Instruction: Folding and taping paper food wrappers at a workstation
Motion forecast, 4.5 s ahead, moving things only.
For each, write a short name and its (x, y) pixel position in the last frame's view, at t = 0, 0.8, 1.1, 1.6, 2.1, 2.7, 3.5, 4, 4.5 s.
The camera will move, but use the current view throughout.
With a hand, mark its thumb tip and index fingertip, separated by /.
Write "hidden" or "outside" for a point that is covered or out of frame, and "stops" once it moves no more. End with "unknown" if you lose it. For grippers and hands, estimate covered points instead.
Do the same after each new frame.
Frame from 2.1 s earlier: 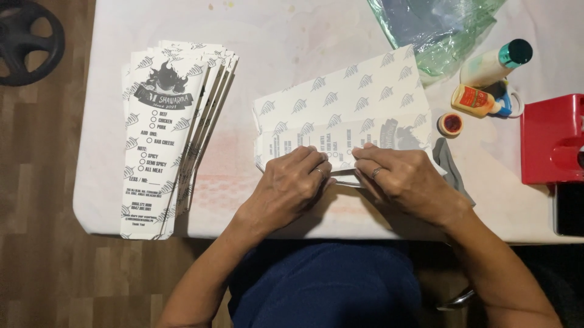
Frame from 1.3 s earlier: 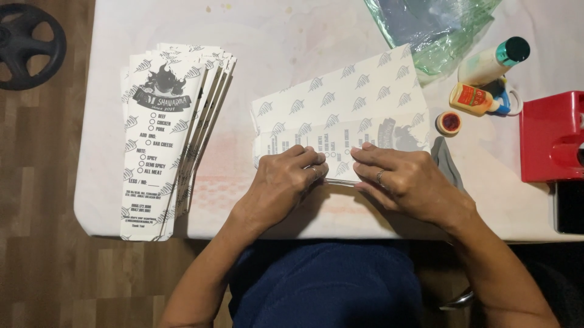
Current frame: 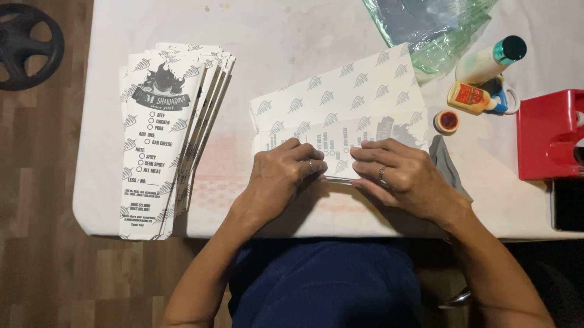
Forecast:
printed white paper food wrapper: (341, 121) (341, 121) (340, 121) (341, 120) (340, 120) (341, 116) (348, 122) (372, 112) (366, 141)
left hand: (319, 169)/(323, 168) (318, 169)/(322, 170) (320, 172)/(322, 169) (319, 167)/(321, 169) (319, 171)/(321, 167) (318, 155)/(320, 154) (332, 178)/(320, 171) (273, 119)/(261, 111) (266, 136)/(258, 116)
right hand: (352, 177)/(351, 168) (352, 175)/(351, 169) (353, 172)/(351, 169) (351, 176)/(352, 168) (350, 172)/(350, 168) (381, 152)/(382, 153) (408, 121)/(407, 108) (434, 116)/(448, 95) (418, 138)/(428, 117)

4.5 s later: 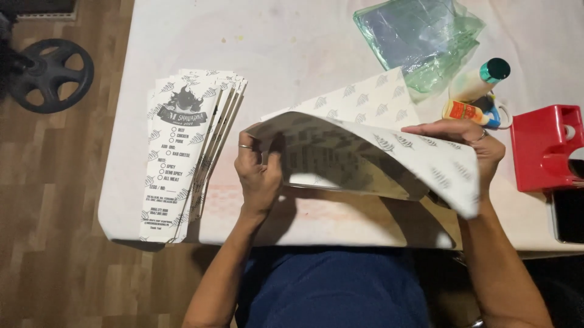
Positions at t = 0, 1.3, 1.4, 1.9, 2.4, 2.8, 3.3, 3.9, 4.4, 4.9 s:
printed white paper food wrapper: (365, 150) (369, 118) (367, 116) (357, 125) (357, 124) (356, 124) (355, 124) (353, 127) (347, 128) (346, 129)
left hand: (274, 147)/(268, 129) (278, 138)/(270, 146) (276, 139)/(273, 142) (264, 144)/(261, 135) (261, 145)/(260, 133) (261, 144)/(259, 133) (297, 169)/(300, 158) (312, 165)/(313, 167) (316, 175)/(314, 171) (317, 177)/(316, 172)
right hand: (412, 147)/(420, 128) (415, 130)/(425, 116) (412, 131)/(420, 122) (408, 135)/(413, 121) (411, 133)/(417, 118) (411, 132)/(418, 118) (408, 133)/(413, 121) (407, 133)/(410, 120) (335, 178)/(335, 174) (332, 173)/(336, 174)

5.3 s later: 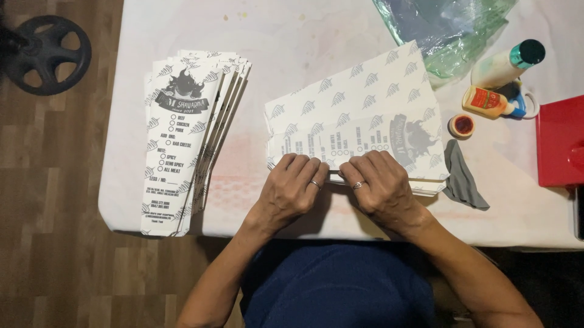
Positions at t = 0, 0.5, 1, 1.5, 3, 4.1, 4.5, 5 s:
left hand: (327, 169)/(326, 165) (292, 165)/(289, 166) (288, 162)/(284, 164) (288, 157)/(280, 166) (320, 190)/(332, 166) (323, 206)/(351, 166) (326, 207)/(354, 168) (300, 178)/(362, 165)
right hand: (342, 166)/(345, 168) (343, 165)/(346, 171) (339, 167)/(346, 169) (342, 161)/(342, 156) (367, 163)/(368, 159) (385, 163)/(390, 159) (402, 168)/(406, 165) (402, 167)/(403, 166)

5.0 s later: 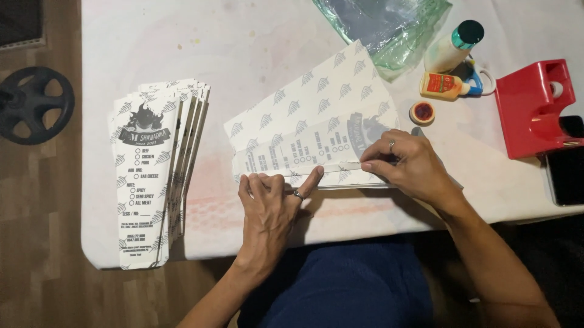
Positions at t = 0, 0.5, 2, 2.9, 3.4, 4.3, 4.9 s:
printed white paper food wrapper: (319, 122) (318, 120) (317, 125) (314, 124) (308, 123) (314, 125) (313, 124)
small round jar with red top: (422, 113) (422, 113) (364, 168) (300, 172) (269, 173) (224, 173) (220, 175)
left hand: (267, 189)/(320, 168) (274, 189)/(320, 168) (281, 194)/(318, 169) (312, 204)/(273, 169) (303, 199)/(278, 164) (231, 177)/(223, 167) (226, 179)/(215, 167)
right hand: (363, 163)/(363, 162) (376, 160)/(381, 153) (360, 181)/(357, 168) (296, 188)/(291, 160) (267, 187)/(263, 149) (319, 185)/(317, 172) (320, 176)/(317, 169)

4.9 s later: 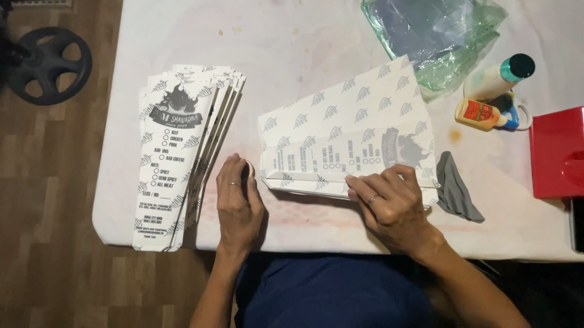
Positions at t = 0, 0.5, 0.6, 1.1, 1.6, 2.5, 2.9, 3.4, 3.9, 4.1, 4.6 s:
printed white paper food wrapper: (351, 133) (349, 135) (348, 128) (347, 124) (352, 128) (351, 147) (352, 146) (355, 147) (355, 149) (355, 150) (353, 154)
left hand: (252, 175)/(243, 160) (343, 206)/(343, 192) (345, 206)/(343, 193) (354, 197)/(331, 163) (358, 197)/(330, 163) (333, 180)/(330, 172) (305, 163)/(310, 159) (306, 159)/(311, 158) (310, 161)/(317, 158) (311, 166)/(316, 165) (318, 168)/(324, 160)
right hand: (349, 187)/(348, 179) (350, 180)/(350, 182) (346, 172)/(347, 177) (354, 130)/(358, 128) (359, 72)/(359, 76) (356, 168)/(359, 171) (358, 168)/(359, 172) (396, 179)/(396, 180) (396, 178)/(397, 181) (393, 179)/(397, 178) (402, 185)/(405, 184)

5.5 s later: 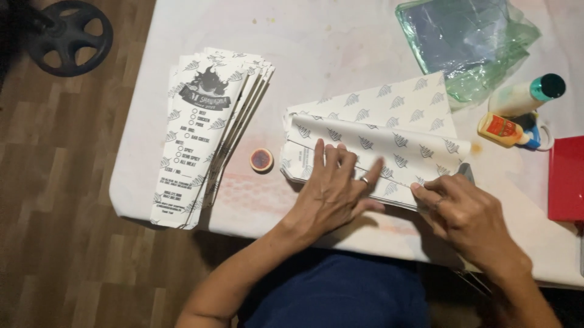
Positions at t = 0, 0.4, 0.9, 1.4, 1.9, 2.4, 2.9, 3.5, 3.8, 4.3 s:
small round jar with red top: (261, 160) (257, 154) (337, 131) (292, 119) (445, 143) (300, 122) (420, 139) (395, 130) (451, 174) (429, 156)
left hand: (383, 209)/(381, 157) (361, 200)/(354, 199) (356, 191)/(351, 191) (356, 191)/(372, 186) (351, 196)/(385, 168) (364, 191)/(372, 179) (359, 197)/(388, 167) (360, 197)/(384, 166) (339, 175)/(387, 166) (355, 191)/(381, 166)
right hand: (421, 209)/(415, 190) (255, 167)/(252, 163) (341, 141)/(334, 135) (288, 127)/(285, 119) (445, 154)/(446, 138) (297, 125)/(295, 121) (416, 149)/(414, 140) (392, 137)/(388, 128) (450, 185)/(451, 171) (423, 165)/(426, 154)

